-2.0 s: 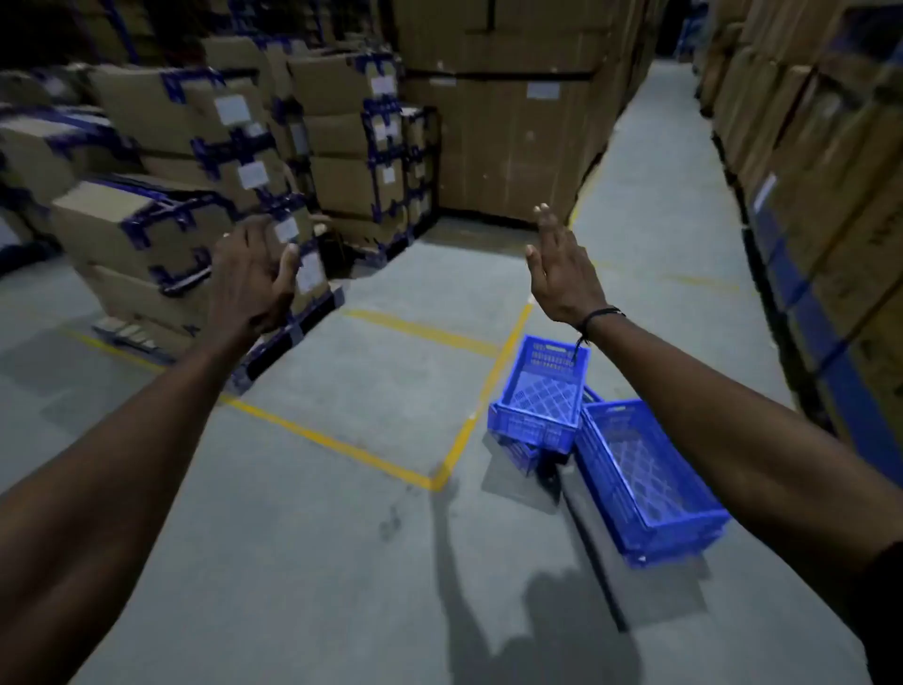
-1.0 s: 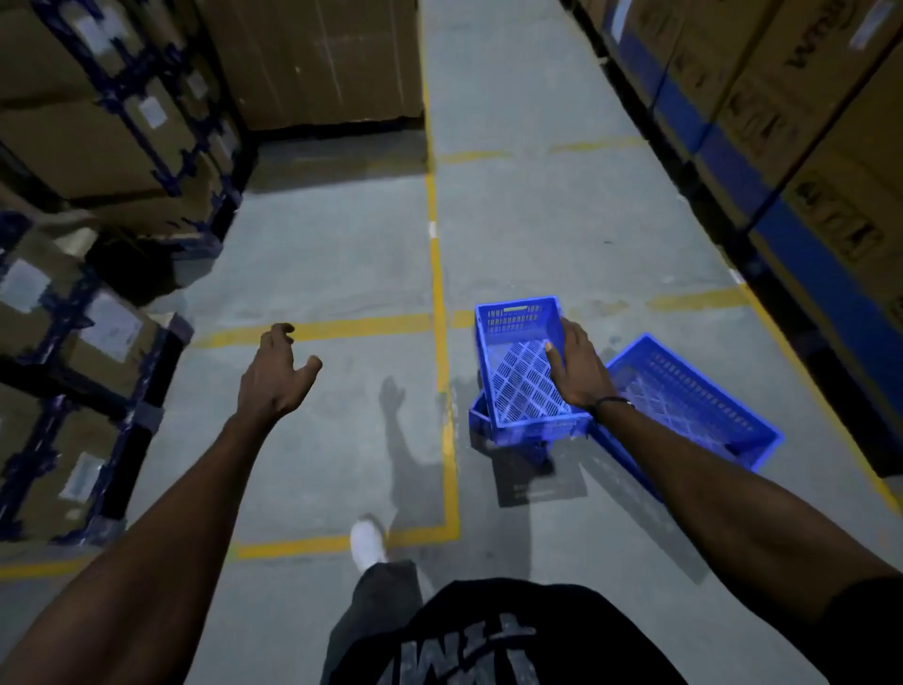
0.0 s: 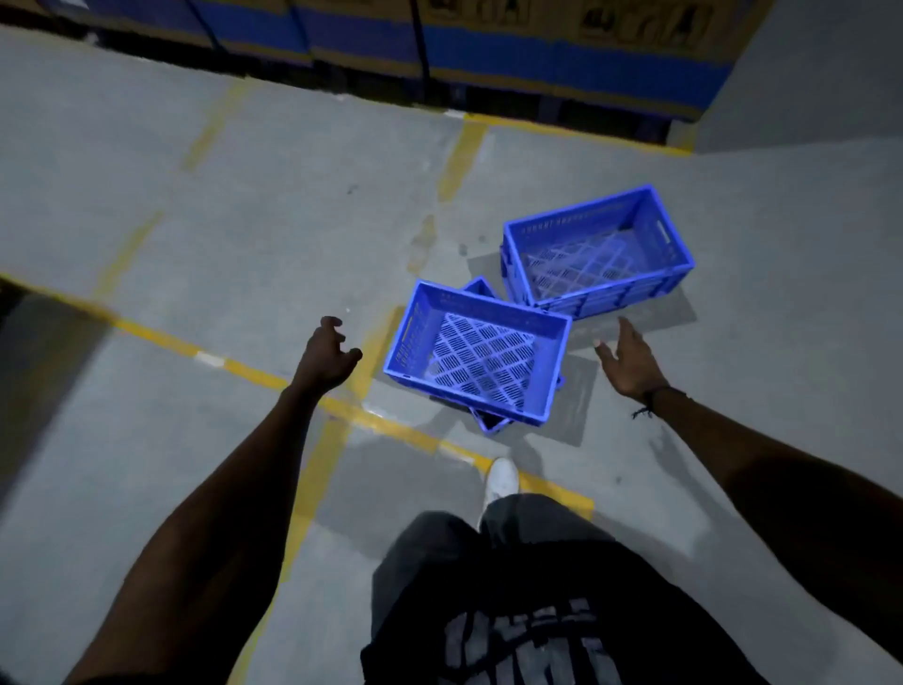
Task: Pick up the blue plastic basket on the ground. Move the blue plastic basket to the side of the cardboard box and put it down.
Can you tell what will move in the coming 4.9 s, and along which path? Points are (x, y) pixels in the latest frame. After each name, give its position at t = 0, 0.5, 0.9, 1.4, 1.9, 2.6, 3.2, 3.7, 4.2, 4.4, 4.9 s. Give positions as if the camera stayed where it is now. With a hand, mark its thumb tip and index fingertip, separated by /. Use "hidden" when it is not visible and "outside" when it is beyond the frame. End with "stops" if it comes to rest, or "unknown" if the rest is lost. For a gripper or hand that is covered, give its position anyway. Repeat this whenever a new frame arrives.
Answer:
blue plastic basket with lattice bottom: (478, 352) (478, 352) (483, 351) (479, 351) (443, 340) (219, 470) outside outside outside outside outside
left hand: (356, 357)/(337, 333) (392, 322)/(385, 304) (416, 329)/(401, 312) (405, 328)/(397, 308) (350, 328)/(329, 297) (77, 628)/(17, 633) outside outside outside outside outside
right hand: (595, 342)/(623, 320) (562, 345)/(588, 345) (544, 356)/(564, 356) (543, 352)/(563, 346) (540, 345)/(554, 317) (290, 347)/(275, 318) (5, 612)/outside outside outside outside outside

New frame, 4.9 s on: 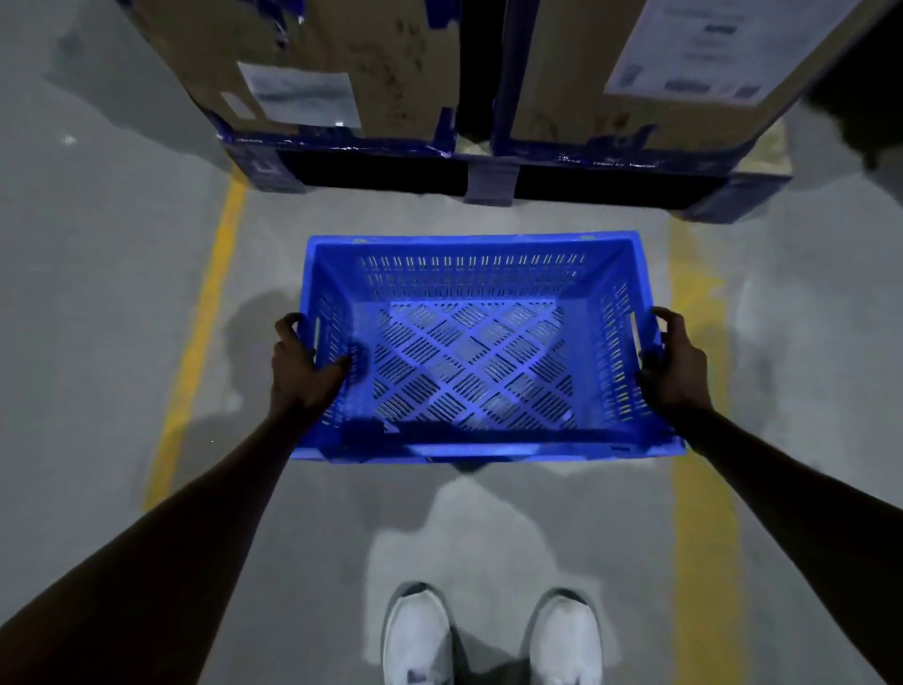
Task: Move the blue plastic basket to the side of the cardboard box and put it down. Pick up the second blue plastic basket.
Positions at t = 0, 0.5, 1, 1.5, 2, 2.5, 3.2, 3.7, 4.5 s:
blue plastic basket with lattice bottom: (480, 350) (486, 341) (486, 340) (485, 342) (483, 342) (503, 360) stops
left hand: (353, 357)/(306, 324) (402, 426)/(310, 343) (399, 452)/(306, 339) (397, 449)/(305, 341) (400, 449)/(307, 342) (338, 469)/(303, 390) unknown
right hand: (645, 364)/(654, 313) (580, 412)/(651, 342) (571, 451)/(657, 344) (565, 453)/(654, 342) (568, 449)/(658, 346) (716, 441)/(770, 372) unknown

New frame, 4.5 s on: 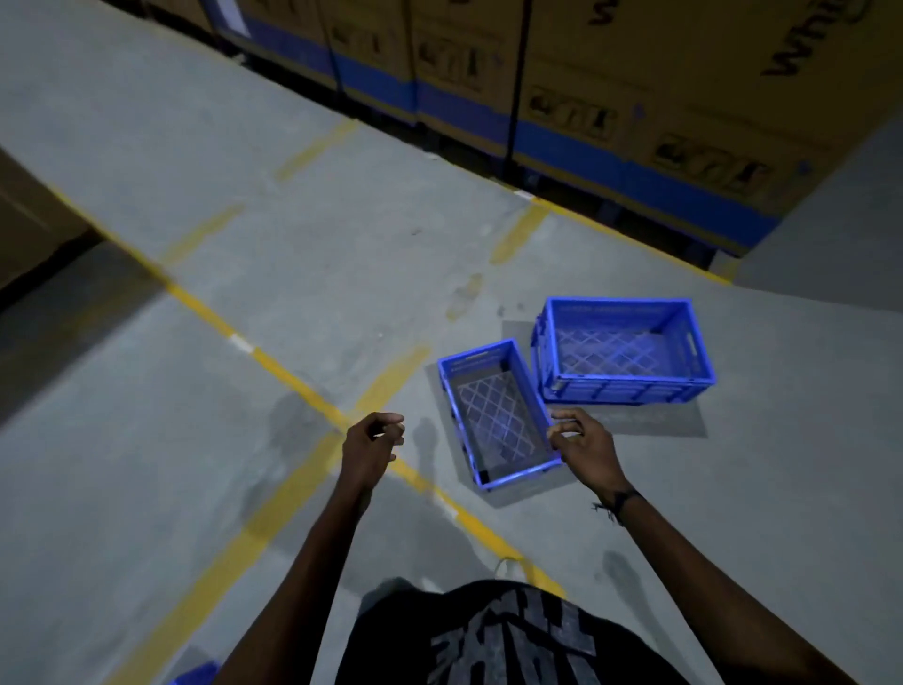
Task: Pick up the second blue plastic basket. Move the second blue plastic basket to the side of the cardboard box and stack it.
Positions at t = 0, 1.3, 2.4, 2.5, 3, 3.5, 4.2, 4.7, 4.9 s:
blue plastic basket with dusty lattice bottom: (622, 346) (622, 346) (627, 340) (620, 346) (618, 351) (627, 322) (655, 366) (636, 523) (621, 577)
left hand: (398, 430)/(403, 426) (620, 314)/(621, 312) (571, 330)/(552, 318) (567, 337)/(548, 323) (556, 336)/(545, 319) (565, 315)/(551, 290) (651, 437)/(597, 431) outside outside
right hand: (551, 435)/(551, 421) (823, 347)/(823, 335) (704, 331)/(713, 321) (697, 332)/(706, 323) (689, 341)/(701, 317) (712, 307)/(711, 274) (715, 264)/(685, 238) (629, 363)/(586, 354) (594, 418)/(545, 413)

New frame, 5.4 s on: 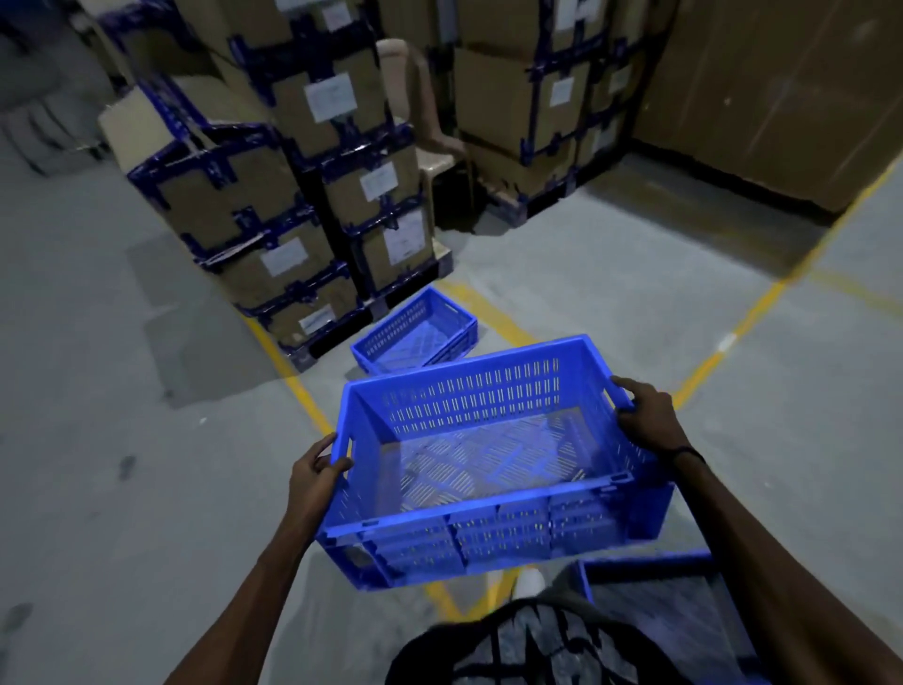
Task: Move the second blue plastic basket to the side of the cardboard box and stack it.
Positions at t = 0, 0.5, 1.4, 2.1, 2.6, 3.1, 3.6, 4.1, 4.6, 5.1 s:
blue plastic basket with dusty lattice bottom: (487, 460) (475, 324) (462, 232) (458, 274) (450, 271) (442, 270) (432, 279) (421, 284) (409, 295) (408, 296)
left hand: (347, 462)/(340, 436) (367, 347)/(353, 331) (406, 258)/(387, 268) (419, 307)/(409, 317) (454, 290)/(412, 309) (453, 292)/(406, 305) (442, 306)/(392, 311) (430, 307)/(381, 319) (417, 325)/(366, 331) (414, 324)/(367, 341)
right hand: (621, 419)/(613, 389) (574, 276)/(564, 263) (516, 199)/(507, 195) (496, 245)/(487, 238) (491, 247)/(481, 240) (484, 248)/(474, 240) (477, 258)/(465, 248) (462, 273)/(456, 255) (449, 293)/(444, 265) (446, 291)/(440, 264)

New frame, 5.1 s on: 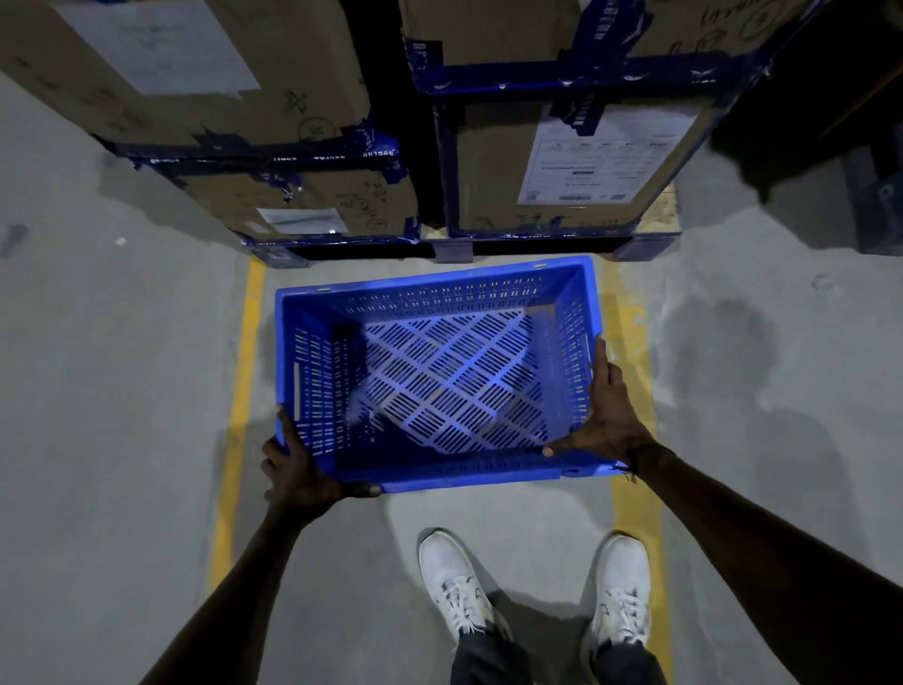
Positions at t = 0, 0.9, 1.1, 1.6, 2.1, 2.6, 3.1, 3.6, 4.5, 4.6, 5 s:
blue plastic basket with dusty lattice bottom: (444, 376) (440, 376) (439, 380) (434, 391) (440, 411) (440, 429) (441, 431) (440, 425) (437, 401) stops
left hand: (379, 491)/(282, 408) (373, 484)/(282, 405) (372, 488)/(279, 403) (371, 489)/(272, 409) (371, 488)/(278, 411) (375, 493)/(295, 424) (373, 495)/(295, 428) (372, 492)/(289, 418) outside/(276, 641) outside unknown
right hand: (539, 451)/(602, 333) (539, 471)/(599, 340) (530, 479)/(602, 353) (526, 492)/(603, 371) (529, 469)/(601, 383) (537, 462)/(604, 384) (538, 457)/(606, 385) (542, 452)/(605, 387) outside/(729, 599) outside unknown

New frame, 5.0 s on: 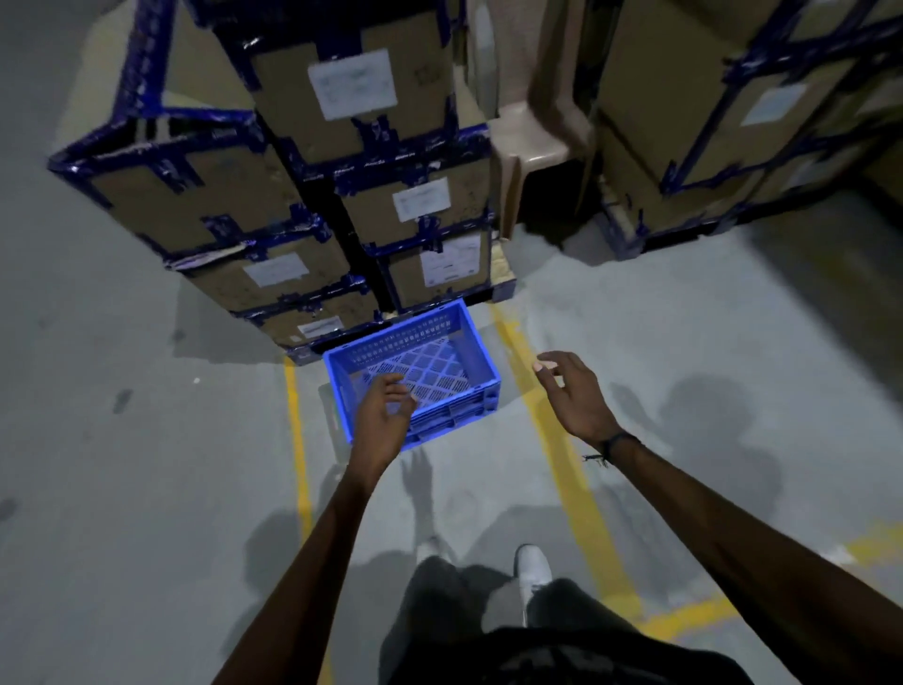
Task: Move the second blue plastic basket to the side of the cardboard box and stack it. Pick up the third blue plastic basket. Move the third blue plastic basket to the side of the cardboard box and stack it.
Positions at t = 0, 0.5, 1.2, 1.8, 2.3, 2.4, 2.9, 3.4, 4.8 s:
left hand: (410, 399)/(405, 384) (467, 395)/(477, 391) outside outside outside outside outside outside outside
right hand: (538, 366)/(536, 363) (584, 478)/(584, 469) outside outside outside outside outside outside unknown

